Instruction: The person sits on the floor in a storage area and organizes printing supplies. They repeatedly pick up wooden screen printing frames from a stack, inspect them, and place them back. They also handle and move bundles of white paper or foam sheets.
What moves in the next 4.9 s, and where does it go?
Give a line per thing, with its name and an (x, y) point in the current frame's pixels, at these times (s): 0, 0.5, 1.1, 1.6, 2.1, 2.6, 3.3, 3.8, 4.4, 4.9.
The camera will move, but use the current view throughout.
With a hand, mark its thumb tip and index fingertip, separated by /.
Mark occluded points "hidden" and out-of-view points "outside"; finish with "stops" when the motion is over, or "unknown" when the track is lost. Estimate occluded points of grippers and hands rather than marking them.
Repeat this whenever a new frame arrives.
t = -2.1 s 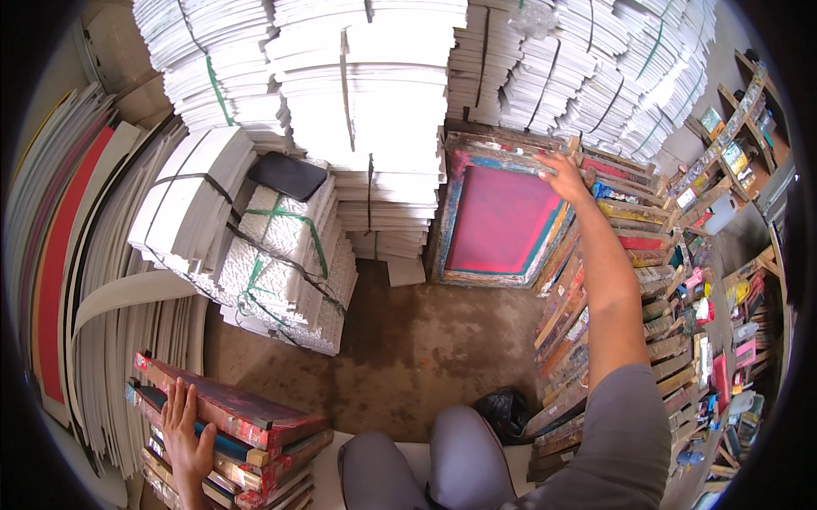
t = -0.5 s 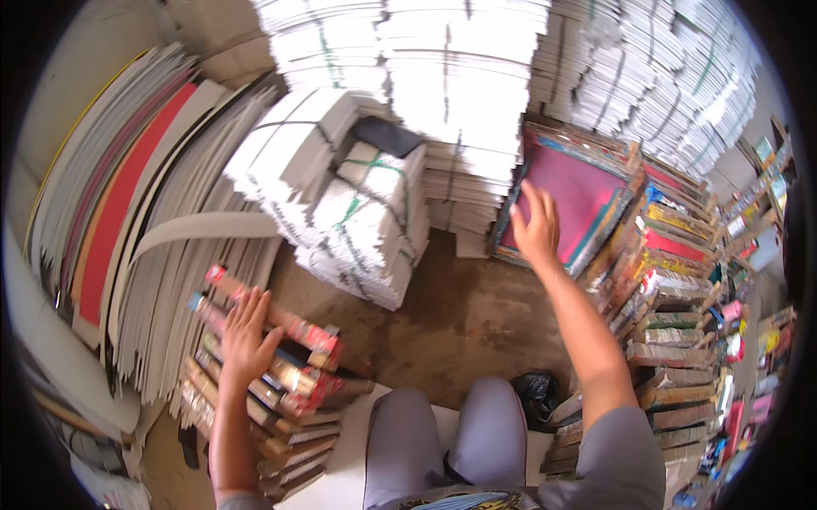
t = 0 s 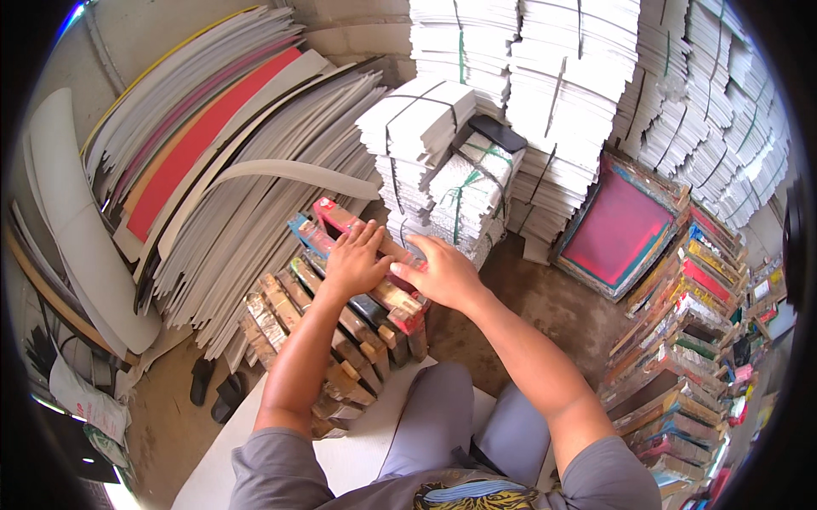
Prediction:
red frame with pink screen: (383, 261) (382, 261) (399, 267) (422, 276) (443, 275) (452, 281) (413, 264) (396, 241) (383, 238) (333, 254)
left hand: (388, 259)/(377, 226) (381, 258)/(367, 234) (379, 265)/(367, 241) (376, 267)/(365, 243) (375, 266)/(365, 244) (374, 265)/(364, 242) (374, 270)/(364, 245) (375, 273)/(366, 247) (375, 274)/(367, 249) (348, 268)/(340, 251)
right hand: (401, 265)/(414, 239) (399, 261)/(403, 249) (414, 253)/(419, 236) (443, 241)/(456, 226) (476, 222)/(489, 213) (490, 229)/(500, 216) (447, 213)/(459, 206) (428, 199)/(439, 192) (415, 213)/(428, 204) (370, 303)/(382, 288)

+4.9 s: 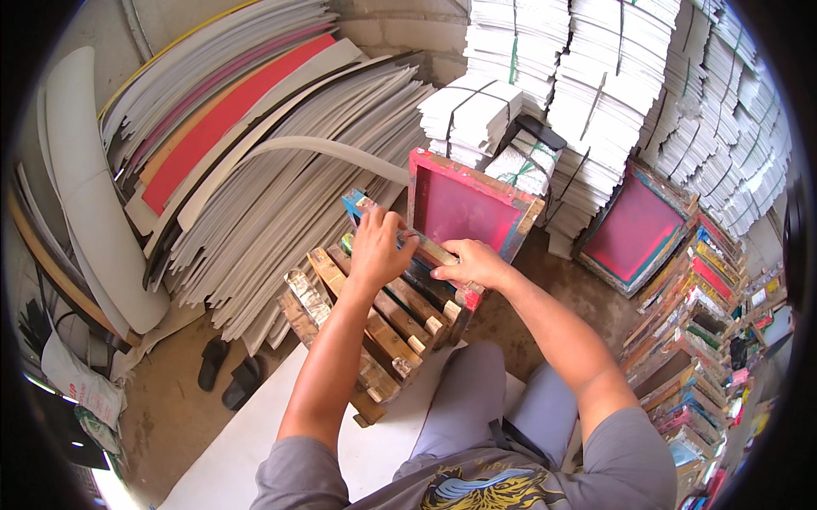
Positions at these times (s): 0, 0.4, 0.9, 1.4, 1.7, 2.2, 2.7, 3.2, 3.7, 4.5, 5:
bright blue screen frame: (412, 255) (416, 252) (420, 247) (454, 241) (453, 240) (458, 231) (498, 191) (517, 173) (615, 173) hidden hidden
left hand: (412, 242)/(403, 225) (424, 287)/(417, 262) (426, 288)/(419, 259) (430, 290)/(422, 263) (429, 289)/(421, 263) (430, 289)/(422, 262) (430, 287)/(422, 259) (429, 287)/(421, 258) (424, 286)/(419, 257) (407, 275)/(408, 252) (411, 266)/(409, 242)
right hand: (434, 276)/(441, 264) (433, 272)/(442, 256) (433, 250)/(440, 228) (473, 222)/(471, 204) (470, 208)/(476, 191) (470, 186)/(478, 171) (532, 105)/(526, 102) (561, 84)/(554, 77) (677, 82)/(662, 63) unknown

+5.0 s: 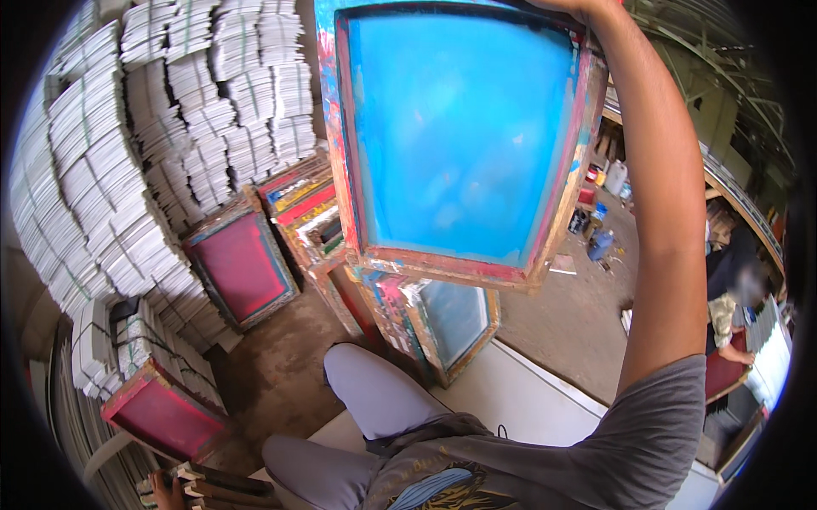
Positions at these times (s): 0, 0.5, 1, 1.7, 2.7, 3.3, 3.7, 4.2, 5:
bright blue screen frame: (457, 138) (521, 156) (530, 160) (511, 164) (462, 150) (169, 324) (130, 433) (137, 447) (134, 449)
left hand: (175, 479)/(162, 468) (170, 464)/(156, 452) (174, 449)/(159, 436) (175, 455)/(159, 440) (175, 473)/(156, 458) (184, 482)/(167, 473) (187, 479)/(170, 471) (190, 480)/(172, 471) (194, 485)/(163, 471)
right hand: outside (563, 30)/(571, 37) (580, 40)/(576, 45) (570, 37)/(560, 41) (524, 30)/(509, 26) (146, 236)/(153, 218) (132, 387)/(129, 369) (139, 421)/(136, 404) (172, 480)/(174, 463)

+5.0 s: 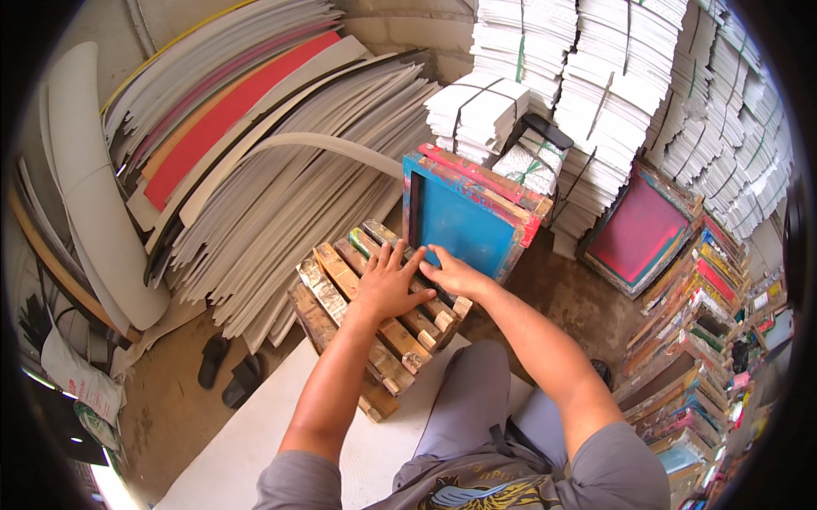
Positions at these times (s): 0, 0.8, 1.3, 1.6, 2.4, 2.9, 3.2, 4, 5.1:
dark frame with gray-teal screen: (419, 270) (438, 272) (568, 245) (632, 256) (665, 254) (685, 252) (716, 242) (742, 175) (722, 162)
left hand: (432, 295)/(421, 249) (425, 296)/(396, 254) (418, 293)/(392, 254) unknown
right hand: (417, 263)/(430, 250) (433, 253)/(446, 230) (602, 187)/(603, 157) (677, 165)/(664, 133) (718, 161)/(703, 129) (742, 146)/(728, 122) (774, 149)/(760, 119) unknown

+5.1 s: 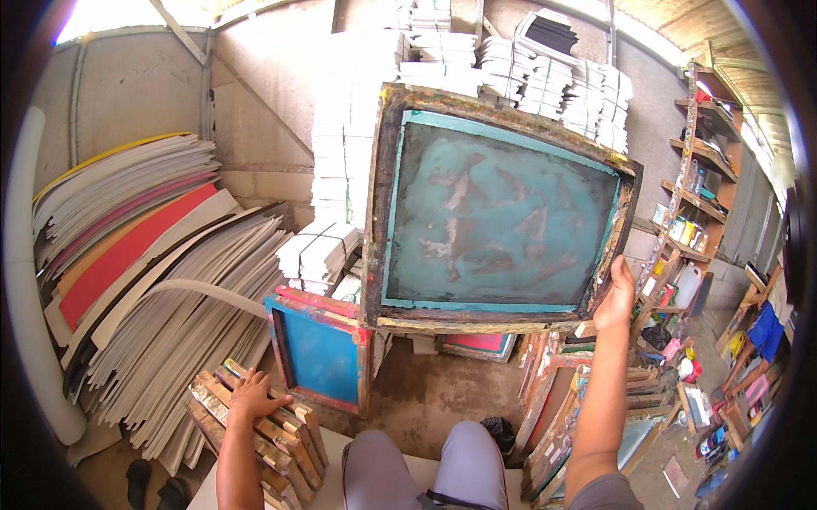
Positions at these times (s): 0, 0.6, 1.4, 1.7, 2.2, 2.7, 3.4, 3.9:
dark frame with gray-teal screen: (500, 217) (508, 238) (548, 243) (578, 214) (589, 221) (596, 226) stops
left hand: (291, 401)/(267, 377) (286, 400)/(262, 375) (283, 401)/(260, 376) (276, 403)/(255, 378) (274, 404)/(252, 380) (271, 399)/(255, 374) stops
right hand: (620, 254)/(607, 246) (604, 300)/(604, 281) (602, 330)/(604, 319) (624, 361)/(623, 347) (622, 370)/(620, 367) (622, 375)/(625, 362) (618, 371)/(616, 371) (618, 373)/(623, 364)

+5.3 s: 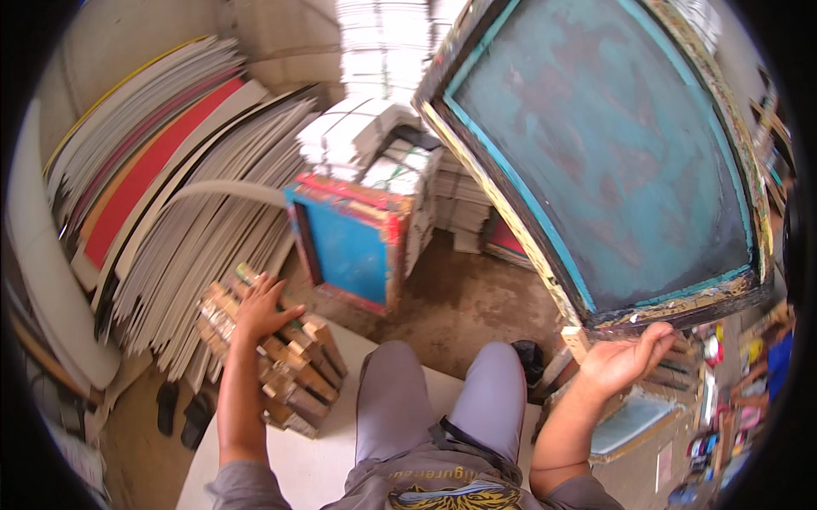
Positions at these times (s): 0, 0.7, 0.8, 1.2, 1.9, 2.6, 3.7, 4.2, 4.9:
dark frame with gray-teal screen: (606, 153) (323, 268) (325, 272) (328, 281) (334, 268) stops
wooden frame with green screen: (283, 303) (283, 303) (283, 303) (283, 303) (283, 303) (282, 304) (296, 267) (333, 234) (369, 170)
left hand: (302, 311)/(281, 281) (310, 312)/(283, 283) (312, 312)/(284, 283) (313, 316)/(284, 284) (303, 305)/(284, 282) (279, 308)/(277, 285) (281, 306)/(273, 286) (274, 311)/(268, 283) (269, 312)/(262, 285)
right hand: (671, 325)/(675, 303) (357, 262)/(368, 238) (346, 265)/(354, 243) (325, 259)/(332, 244) (332, 246)/(338, 226) (292, 322)/(295, 296) (333, 240)/(348, 229) (417, 205)/(423, 200) (517, 175)/(510, 160)

